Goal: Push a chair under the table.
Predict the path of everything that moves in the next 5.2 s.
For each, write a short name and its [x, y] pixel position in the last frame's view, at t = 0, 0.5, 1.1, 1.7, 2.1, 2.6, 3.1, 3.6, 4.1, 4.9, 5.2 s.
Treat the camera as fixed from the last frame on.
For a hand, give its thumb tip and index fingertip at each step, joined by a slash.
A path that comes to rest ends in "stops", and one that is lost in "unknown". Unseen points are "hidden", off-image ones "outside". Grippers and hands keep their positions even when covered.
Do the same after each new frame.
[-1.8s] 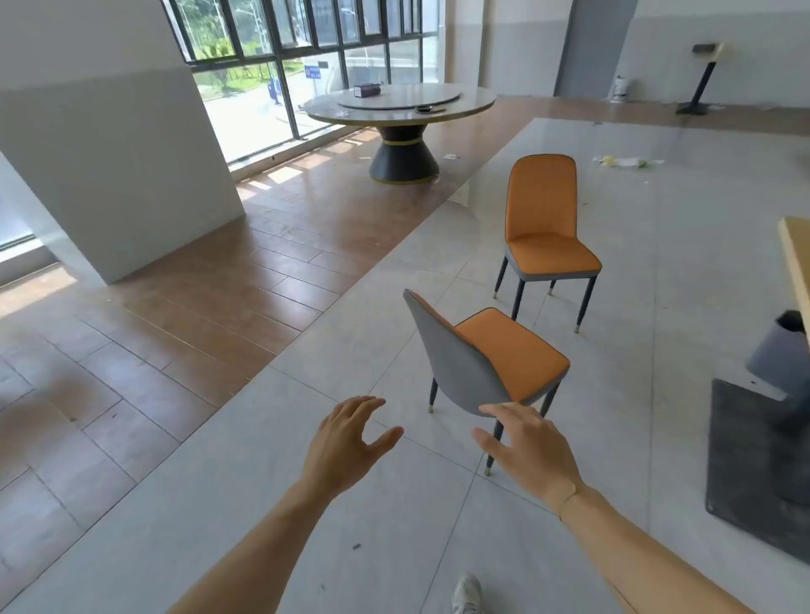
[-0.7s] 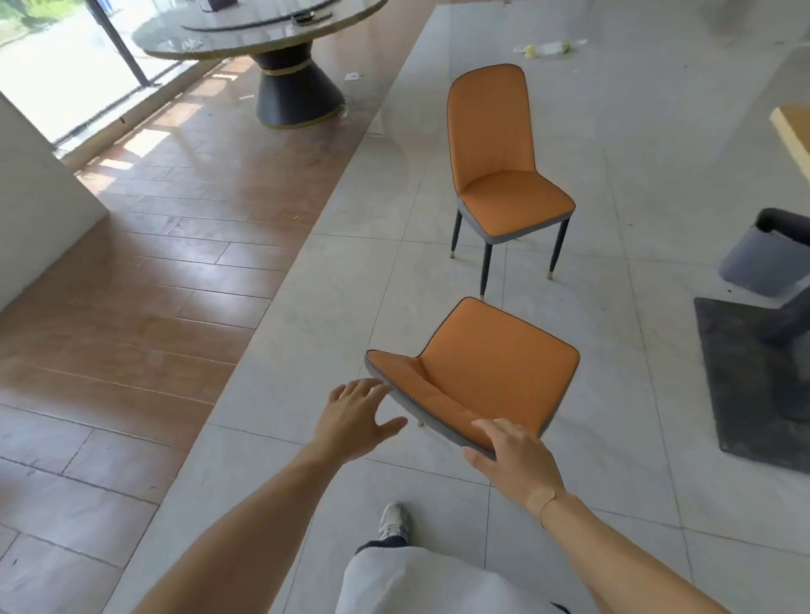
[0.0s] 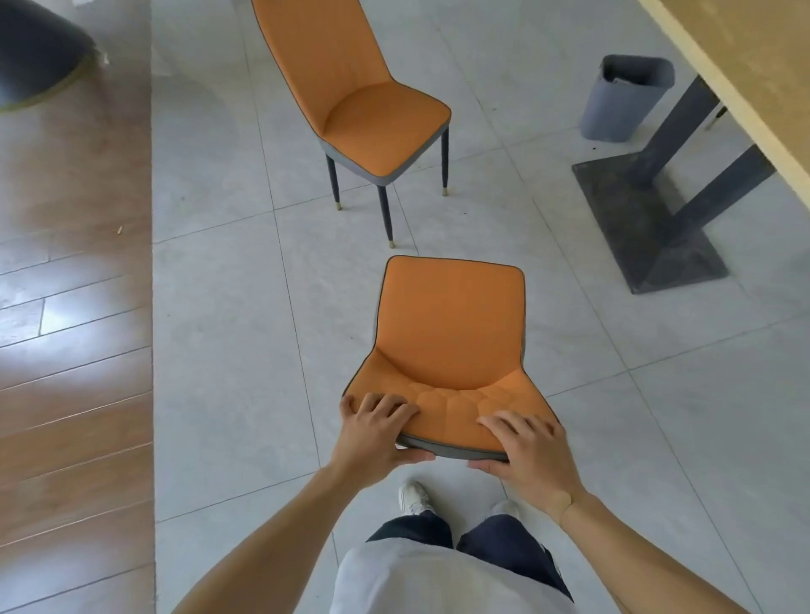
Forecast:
orange chair with grey back: [449, 358] [458, 329] [488, 279] [512, 233] [539, 217] [564, 209] [595, 199] [609, 185] [607, 176] stops
left hand: [433, 452]/[415, 411] [450, 385]/[429, 360] [505, 298]/[480, 287] [504, 214]/[491, 209] [512, 172]/[509, 173] [530, 150]/[531, 153] [565, 125]/[573, 129] [573, 105]/[582, 111] [572, 103]/[585, 105] [554, 87]/[573, 76] [488, 74]/[498, 73]
right hand: [469, 463]/[483, 428] [485, 399]/[496, 370] [537, 309]/[543, 293] [534, 225]/[548, 229] [535, 198]/[553, 204] [550, 176]/[569, 185] [584, 150]/[602, 162] [589, 125]/[609, 136] [590, 122]/[610, 131] [577, 110]/[598, 116] [519, 93]/[535, 100]

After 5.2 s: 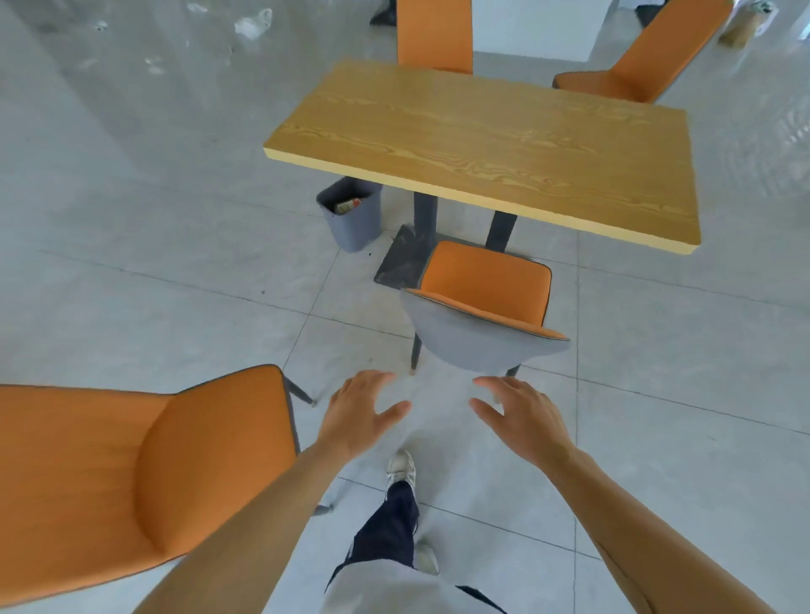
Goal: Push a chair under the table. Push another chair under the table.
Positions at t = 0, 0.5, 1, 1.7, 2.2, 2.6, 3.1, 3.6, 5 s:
orange chair with grey back: [152, 475] [152, 475] [152, 475] [152, 475] [152, 475] [152, 475] [159, 471] [171, 476] [251, 414]
left hand: [407, 399]/[392, 372] [196, 585]/[179, 555] outside outside outside outside outside outside [37, 479]/[64, 444]
right hand: [474, 397]/[476, 378] [263, 526]/[263, 495] outside outside outside outside outside outside [51, 498]/[104, 476]

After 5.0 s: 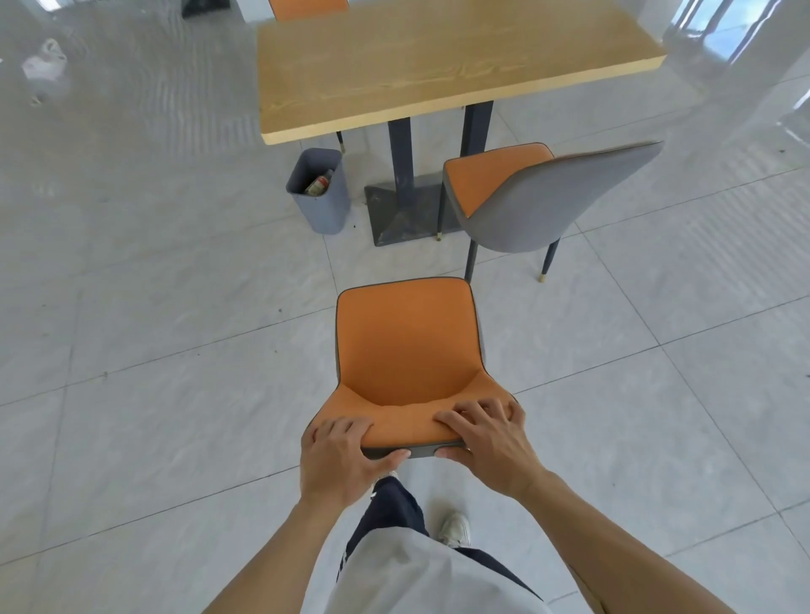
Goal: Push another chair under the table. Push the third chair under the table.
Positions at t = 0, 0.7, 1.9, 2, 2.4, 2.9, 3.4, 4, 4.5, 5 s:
orange chair with grey back: [411, 373] [390, 289] [402, 219] [403, 219] [402, 219] [419, 254] stops
left hand: [404, 447]/[368, 432] [378, 299]/[356, 297] [408, 190]/[386, 203] [409, 189]/[386, 202] [406, 190]/[381, 199] [314, 204]/[307, 212] [138, 188]/[142, 202] [82, 94]/[87, 110] [50, 46]/[61, 62] [44, 3]/[56, 16]
right hand: [436, 446]/[441, 419] [399, 296]/[411, 286] [425, 187]/[434, 191] [425, 185]/[433, 190] [423, 190]/[427, 190] [333, 190]/[338, 196] [175, 163]/[184, 167] [121, 76]/[129, 81] [91, 32]/[102, 40] outside/[91, 2]

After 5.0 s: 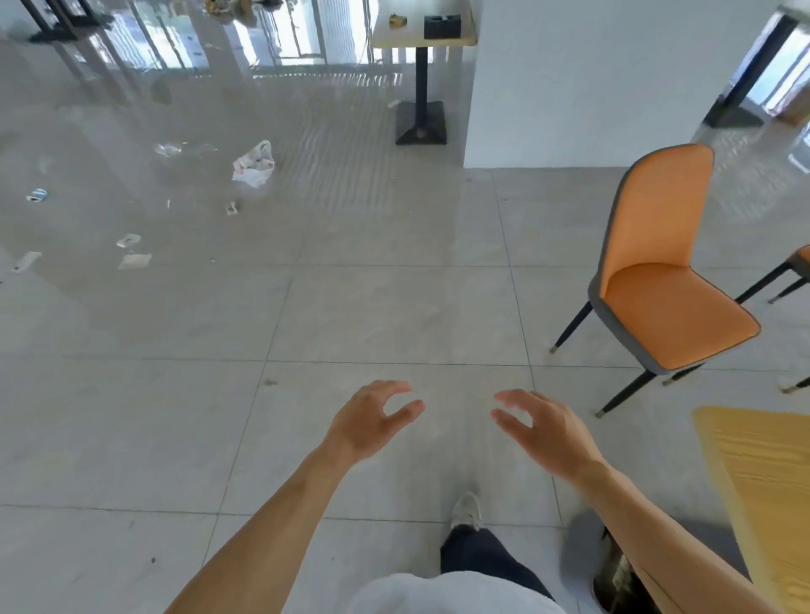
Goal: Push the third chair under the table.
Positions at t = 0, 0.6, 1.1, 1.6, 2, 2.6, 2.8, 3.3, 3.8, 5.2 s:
orange chair with grey back: [661, 272] [661, 272] [661, 272] [661, 272] [661, 272] [659, 271] [657, 270] [656, 279] [654, 285] [712, 343]
left hand: [422, 402]/[412, 387] [467, 209]/[458, 216] [482, 134]/[478, 146] [589, 105]/[587, 119] [674, 109]/[674, 126] [684, 138]/[695, 158] [684, 140]/[695, 162] [676, 145]/[689, 172] [678, 151]/[688, 175] [785, 183]/[791, 216]
right hand: [496, 409]/[494, 396] [514, 207]/[513, 211] [523, 133]/[526, 139] [628, 119]/[632, 124] [681, 135]/[689, 143] [676, 149]/[678, 172] [666, 147]/[671, 167] [671, 145]/[663, 176] [673, 147]/[664, 179] [781, 177]/[757, 214]

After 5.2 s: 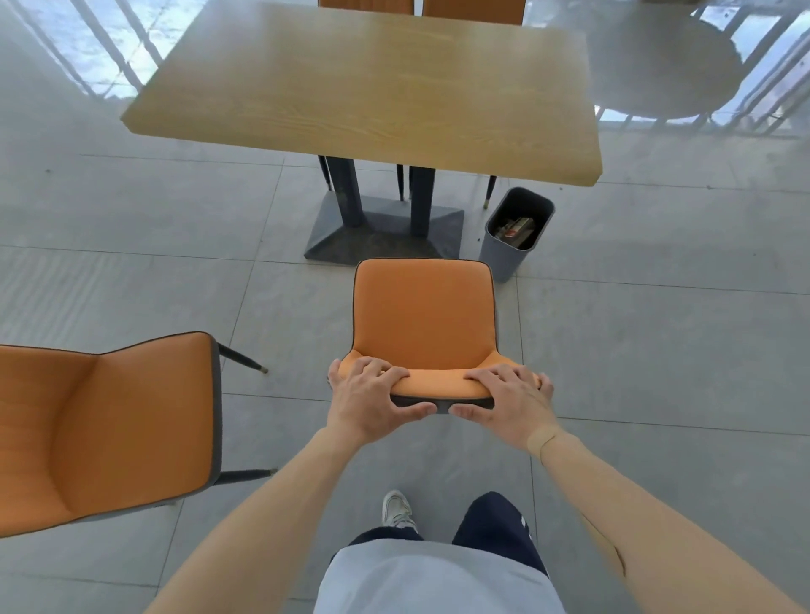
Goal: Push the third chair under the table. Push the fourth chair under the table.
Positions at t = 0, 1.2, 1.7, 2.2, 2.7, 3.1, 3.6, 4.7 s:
orange chair with grey back: [425, 342] [417, 275] [417, 273] [416, 269] [413, 260] stops
left hand: [432, 404]/[407, 375] [404, 267]/[388, 256] [398, 258]/[385, 249] [396, 264]/[381, 256] [349, 299]/[340, 277] [264, 437]/[256, 400] outside outside
right hand: [454, 401]/[468, 374] [420, 269]/[437, 264] [416, 257]/[433, 256] [418, 265]/[437, 256] [412, 309]/[424, 299] [334, 425]/[343, 398] outside outside

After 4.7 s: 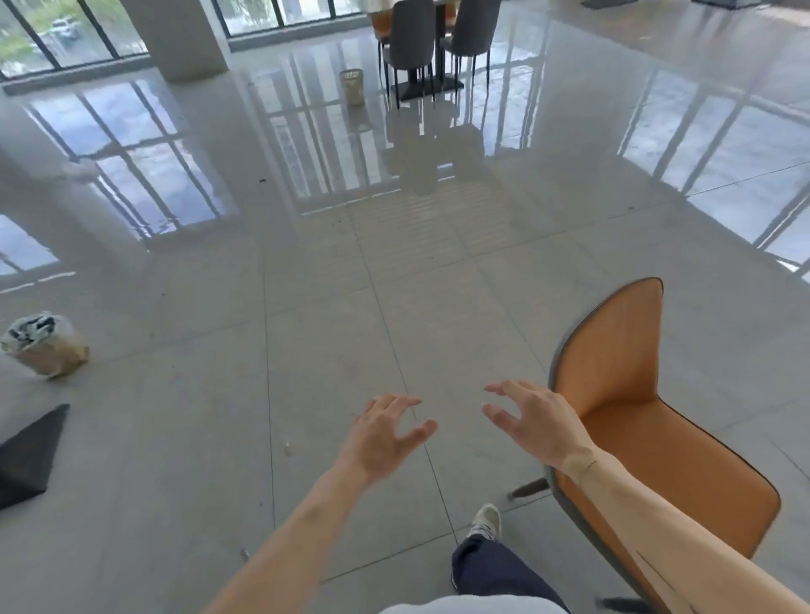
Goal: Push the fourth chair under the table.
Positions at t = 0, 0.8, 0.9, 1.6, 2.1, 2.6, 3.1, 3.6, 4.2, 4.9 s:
orange chair with grey back: [639, 424] [639, 424] [639, 424] [626, 443] [627, 444] [624, 442] [651, 465] [690, 479] [748, 478] outside
left hand: [434, 414]/[422, 393] [581, 278]/[581, 273] [592, 275]/[596, 271] [603, 300]/[631, 312] [609, 292]/[639, 317] [609, 297]/[640, 321] [632, 326]/[658, 340] [672, 375]/[681, 376] [767, 407]/[756, 398] outside
right hand: [488, 399]/[488, 381] [613, 280]/[627, 276] [618, 280]/[642, 278] [569, 325]/[586, 357] [583, 315]/[595, 349] [600, 301]/[601, 342] [625, 336]/[630, 378] [678, 396]/[694, 433] [789, 431]/[803, 462] outside

